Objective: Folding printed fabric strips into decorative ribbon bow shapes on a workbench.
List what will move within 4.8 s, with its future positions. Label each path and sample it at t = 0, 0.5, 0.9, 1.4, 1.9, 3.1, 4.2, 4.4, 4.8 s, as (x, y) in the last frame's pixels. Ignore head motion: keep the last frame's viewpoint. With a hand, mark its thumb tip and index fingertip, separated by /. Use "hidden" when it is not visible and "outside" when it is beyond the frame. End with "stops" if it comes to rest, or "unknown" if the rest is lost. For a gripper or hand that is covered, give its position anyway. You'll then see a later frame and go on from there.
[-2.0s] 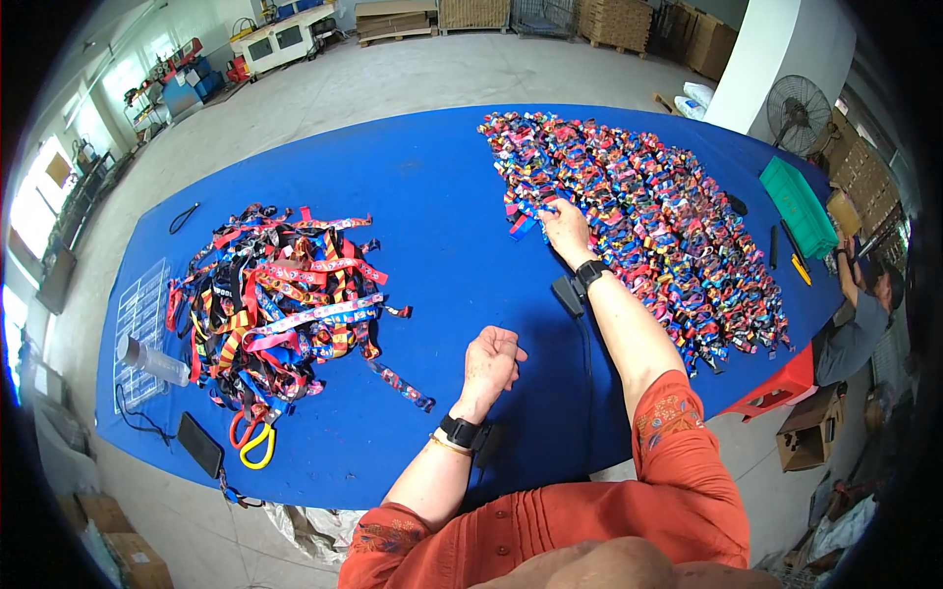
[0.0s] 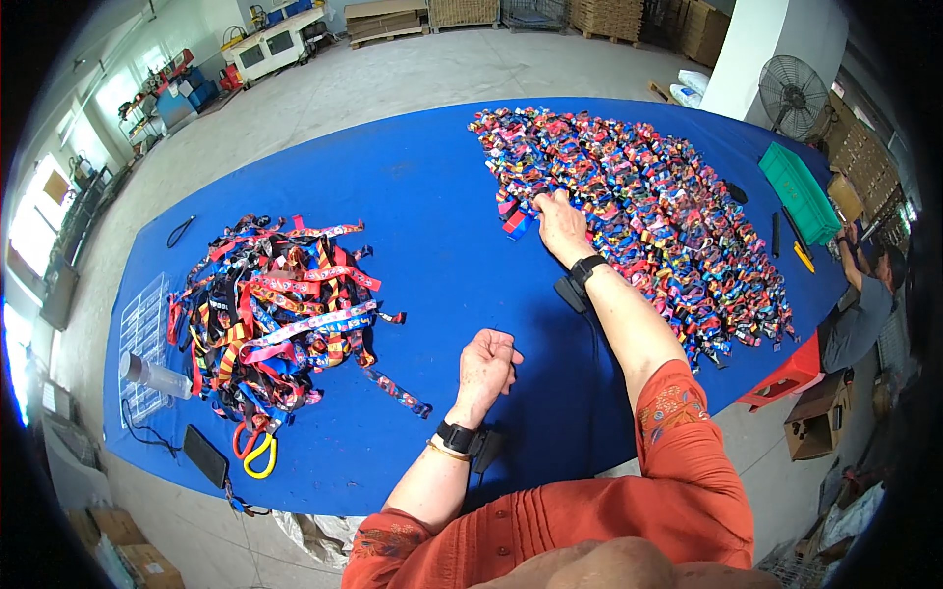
right hand: (544, 214)/(535, 206) (545, 210)/(536, 201) (548, 191)/(543, 184) (709, 392)/(707, 365) (778, 516)/(806, 497) (777, 523)/(817, 521) (764, 465)/(758, 411) (768, 462)/(755, 410) (757, 442)/(727, 398)

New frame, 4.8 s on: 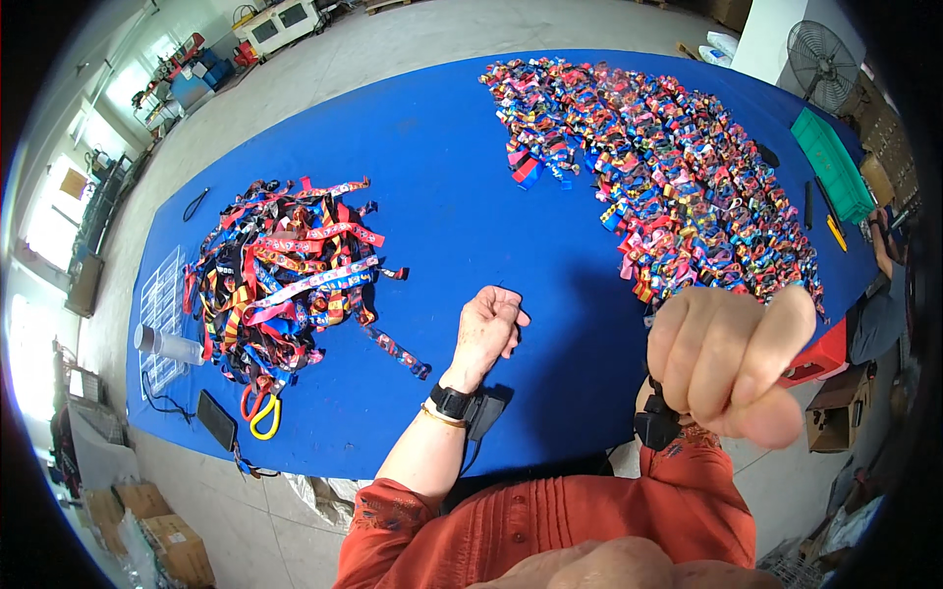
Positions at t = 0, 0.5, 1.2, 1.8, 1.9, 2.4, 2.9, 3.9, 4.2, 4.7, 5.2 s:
right hand: (778, 454)/(747, 389) (745, 455)/(730, 354) (667, 526)/(685, 453) (719, 499)/(687, 448) (747, 501)/(702, 459) (744, 460)/(682, 441) (553, 168)/(558, 157) (545, 172)/(539, 150) (544, 173)/(543, 147) (542, 171)/(537, 143) (553, 170)/(543, 151)

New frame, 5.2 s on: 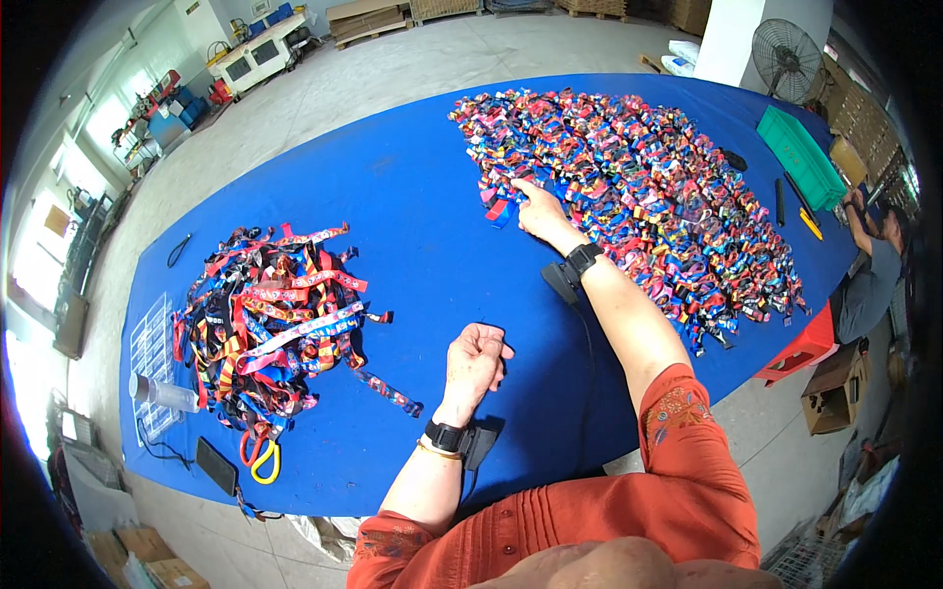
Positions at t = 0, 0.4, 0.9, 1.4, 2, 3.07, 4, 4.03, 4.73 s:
right hand: (524, 202)/(514, 184) (525, 201)/(520, 196) (528, 208)/(520, 195) (528, 196)/(522, 189) (534, 195)/(531, 178) (518, 212)/(515, 204) (580, 372)/(575, 353) (586, 383)/(580, 365) (611, 368)/(625, 374)

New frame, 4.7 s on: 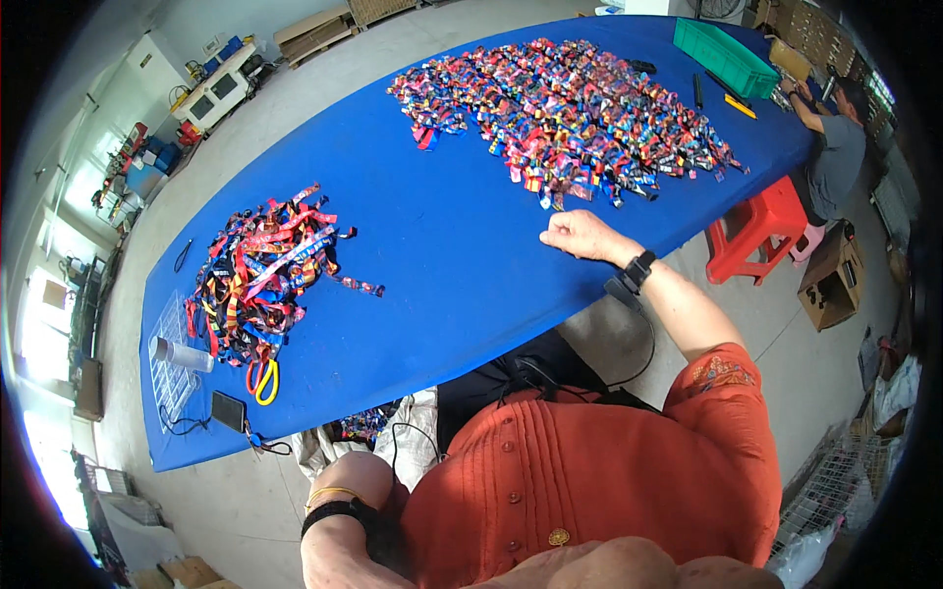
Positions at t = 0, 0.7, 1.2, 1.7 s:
left hand: (410, 435)/(421, 434) (386, 489)/(396, 486) (376, 480)/(387, 480) (423, 396)/(429, 401)

